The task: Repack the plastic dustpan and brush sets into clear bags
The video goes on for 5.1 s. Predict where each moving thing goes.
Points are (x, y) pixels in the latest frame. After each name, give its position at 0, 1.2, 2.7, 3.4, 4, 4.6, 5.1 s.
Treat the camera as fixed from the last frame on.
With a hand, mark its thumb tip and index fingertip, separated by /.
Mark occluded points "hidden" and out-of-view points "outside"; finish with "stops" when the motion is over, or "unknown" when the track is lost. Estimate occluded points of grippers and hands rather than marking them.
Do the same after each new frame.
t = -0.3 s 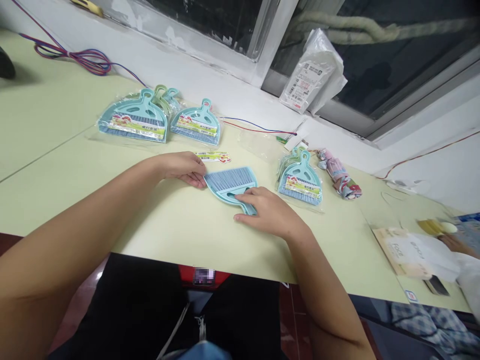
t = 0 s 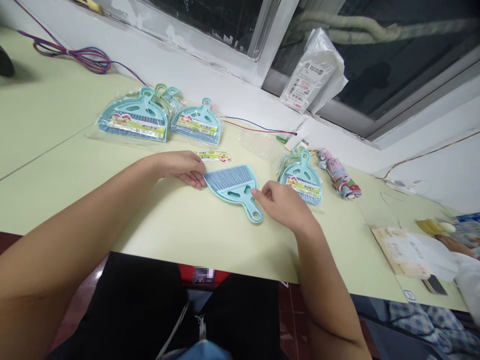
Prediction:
light blue plastic dustpan: (233, 187) (228, 181) (225, 200) (224, 197) stops
small blue hand brush: (233, 186) (229, 181) (227, 199) (225, 196) stops
clear plastic bag: (259, 146) (259, 146) (259, 146) (259, 146) (255, 145) (261, 143) (230, 161)
left hand: (208, 178)/(207, 180) (203, 151)/(193, 154) (193, 147)/(195, 146) (193, 153)/(193, 149) (194, 154)/(196, 152) (195, 154)/(200, 152) (213, 137)/(203, 143)
right hand: (250, 193)/(257, 201) (247, 190)/(252, 196) (252, 192)/(251, 189) (252, 183)/(256, 172) (258, 154)/(260, 145) (269, 152)/(266, 150) (252, 175)/(243, 169)

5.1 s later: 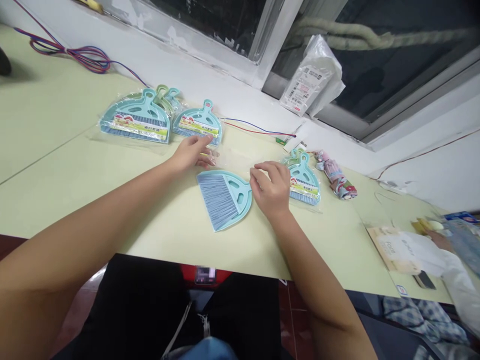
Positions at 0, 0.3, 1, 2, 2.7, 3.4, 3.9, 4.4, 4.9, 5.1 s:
green and white paper label: (205, 156) (205, 156) (205, 156) (198, 154) (197, 159) (211, 164) (212, 180) (224, 169) (227, 196) (234, 201)
clear plastic bag: (234, 163) (231, 163) (213, 141) (188, 107) (191, 111) (192, 113) (194, 117) stops
left hand: (215, 139)/(206, 145) (218, 153)/(206, 148) (200, 139)/(193, 127) (166, 119)/(166, 111) (166, 120)/(167, 113) (168, 121)/(170, 114) (171, 125)/(171, 117) stops
right hand: (254, 177)/(245, 170) (248, 181)/(240, 175) (254, 184)/(246, 184) (214, 168)/(219, 165) (215, 155)/(227, 158) (230, 153)/(226, 152) (234, 174)/(233, 177) (241, 166)/(247, 163) (241, 173)/(237, 170) (234, 177)/(228, 176)

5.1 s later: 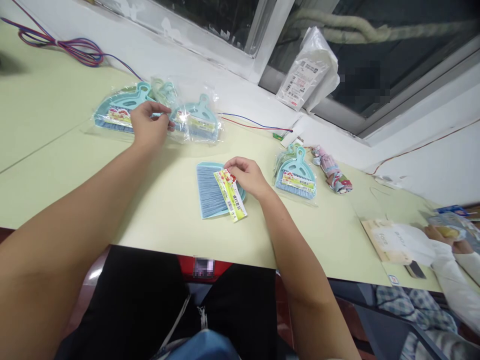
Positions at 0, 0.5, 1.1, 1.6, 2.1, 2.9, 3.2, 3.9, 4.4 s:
green and white paper label: (230, 194) (231, 190) (234, 188) (231, 188) (220, 184) (215, 187) stops
clear plastic bag: (191, 111) (192, 114) (192, 113) (193, 114) (192, 115) (193, 115) (192, 116) (194, 119) (195, 121)
left hand: (167, 119)/(169, 112) (169, 120)/(171, 113) (169, 121)/(170, 114) (170, 121)/(170, 114) (171, 121)/(171, 114) (172, 123)/(172, 115) (172, 122)/(172, 115) (173, 124)/(175, 117) (175, 126)/(175, 118)
right hand: (230, 170)/(225, 170) (223, 172)/(228, 168) (224, 169)/(225, 166) (223, 166)/(224, 163) (218, 163)/(216, 161) (207, 189)/(208, 185) (205, 187)/(205, 188) (225, 173)/(223, 168) (211, 180)/(209, 172)

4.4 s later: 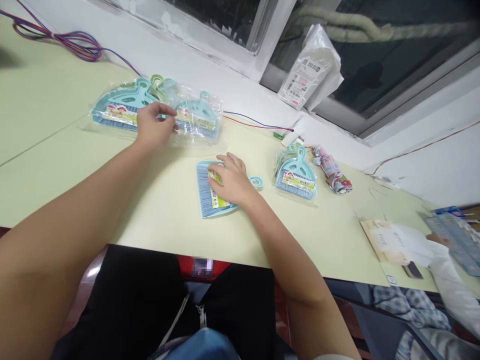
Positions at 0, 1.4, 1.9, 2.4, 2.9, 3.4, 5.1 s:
light blue plastic dustpan: (220, 189) (220, 189) (220, 189) (221, 189) (222, 189) (232, 197) (227, 182)
small blue hand brush: (221, 187) (221, 187) (221, 187) (222, 188) (223, 188) (232, 195) (227, 180)
green and white paper label: (217, 187) (220, 188) (219, 188) (219, 188) (221, 188) (235, 199) (231, 178)
clear plastic bag: (194, 119) (194, 119) (195, 119) (195, 118) (195, 119) (198, 126) (225, 163)
left hand: (174, 123)/(174, 115) (174, 123)/(174, 115) (174, 123)/(174, 115) (174, 123)/(174, 115) (175, 123)/(175, 115) (178, 125)/(179, 118) (224, 171)/(227, 168)
right hand: (211, 179)/(208, 171) (226, 182)/(222, 181) (227, 181)/(222, 180) (248, 176)/(244, 183) (229, 168)/(235, 188) (232, 173)/(242, 194) (221, 153)/(224, 168)

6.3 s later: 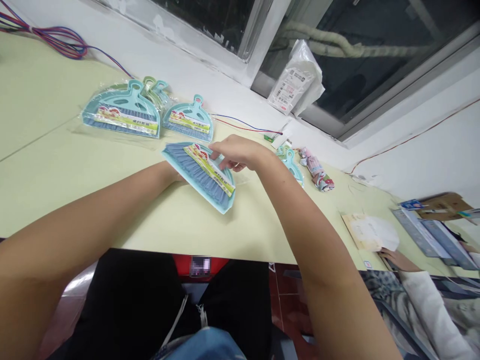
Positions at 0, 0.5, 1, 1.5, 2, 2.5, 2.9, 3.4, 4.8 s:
light blue plastic dustpan: (204, 173) (207, 173) (203, 172) (217, 164) (212, 152) (216, 154) (221, 157) stops
small blue hand brush: (205, 170) (209, 171) (205, 170) (218, 163) (214, 151) (218, 152) (222, 156) stops
green and white paper label: (210, 169) (214, 170) (210, 169) (222, 163) (217, 151) (222, 153) (224, 157) (226, 161) (222, 160)
clear plastic bag: hidden (229, 180) (229, 180) (235, 173) (235, 174) (234, 175) (237, 174) (236, 173) (231, 168)
right hand: (208, 149)/(213, 160) (214, 155)/(217, 164) (211, 153)/(213, 163) (225, 151)/(226, 158) (222, 143)/(222, 150) (227, 146)/(227, 152) (230, 151)/(230, 157) (229, 158)/(232, 162) (237, 157)/(235, 152)

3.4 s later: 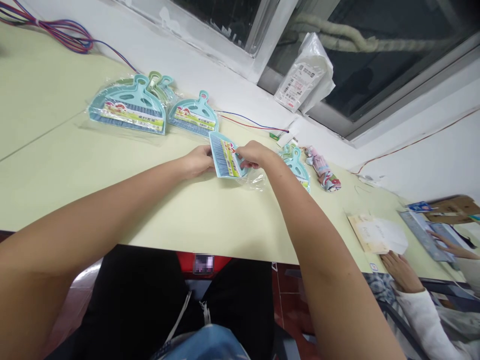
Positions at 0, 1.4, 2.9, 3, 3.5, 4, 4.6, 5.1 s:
light blue plastic dustpan: (229, 158) (227, 157) (222, 155) (220, 155) (219, 157) (219, 158) (220, 162) (222, 164)
small blue hand brush: (230, 157) (228, 156) (223, 154) (222, 154) (221, 156) (221, 157) (222, 161) (223, 163)
green and white paper label: (231, 158) (227, 157) (221, 154) (219, 154) (219, 157) (219, 158) (218, 161) (219, 163)
clear plastic bag: (241, 171) (236, 165) (229, 162) (227, 161) (226, 163) (225, 164) (225, 168) (226, 170)
left hand: (226, 168)/(229, 155) (221, 167)/(222, 155) (212, 164)/(217, 152) (211, 163)/(216, 151) (206, 162)/(212, 153) (207, 163)/(213, 153) (206, 163)/(215, 154) (203, 163)/(214, 156)
right hand: (234, 155)/(237, 160) (243, 154)/(241, 150) (265, 200)/(264, 205) (268, 171)/(267, 176) (257, 170)/(251, 166) (254, 166)/(250, 162) (253, 167)/(248, 168) (254, 178)/(250, 175)

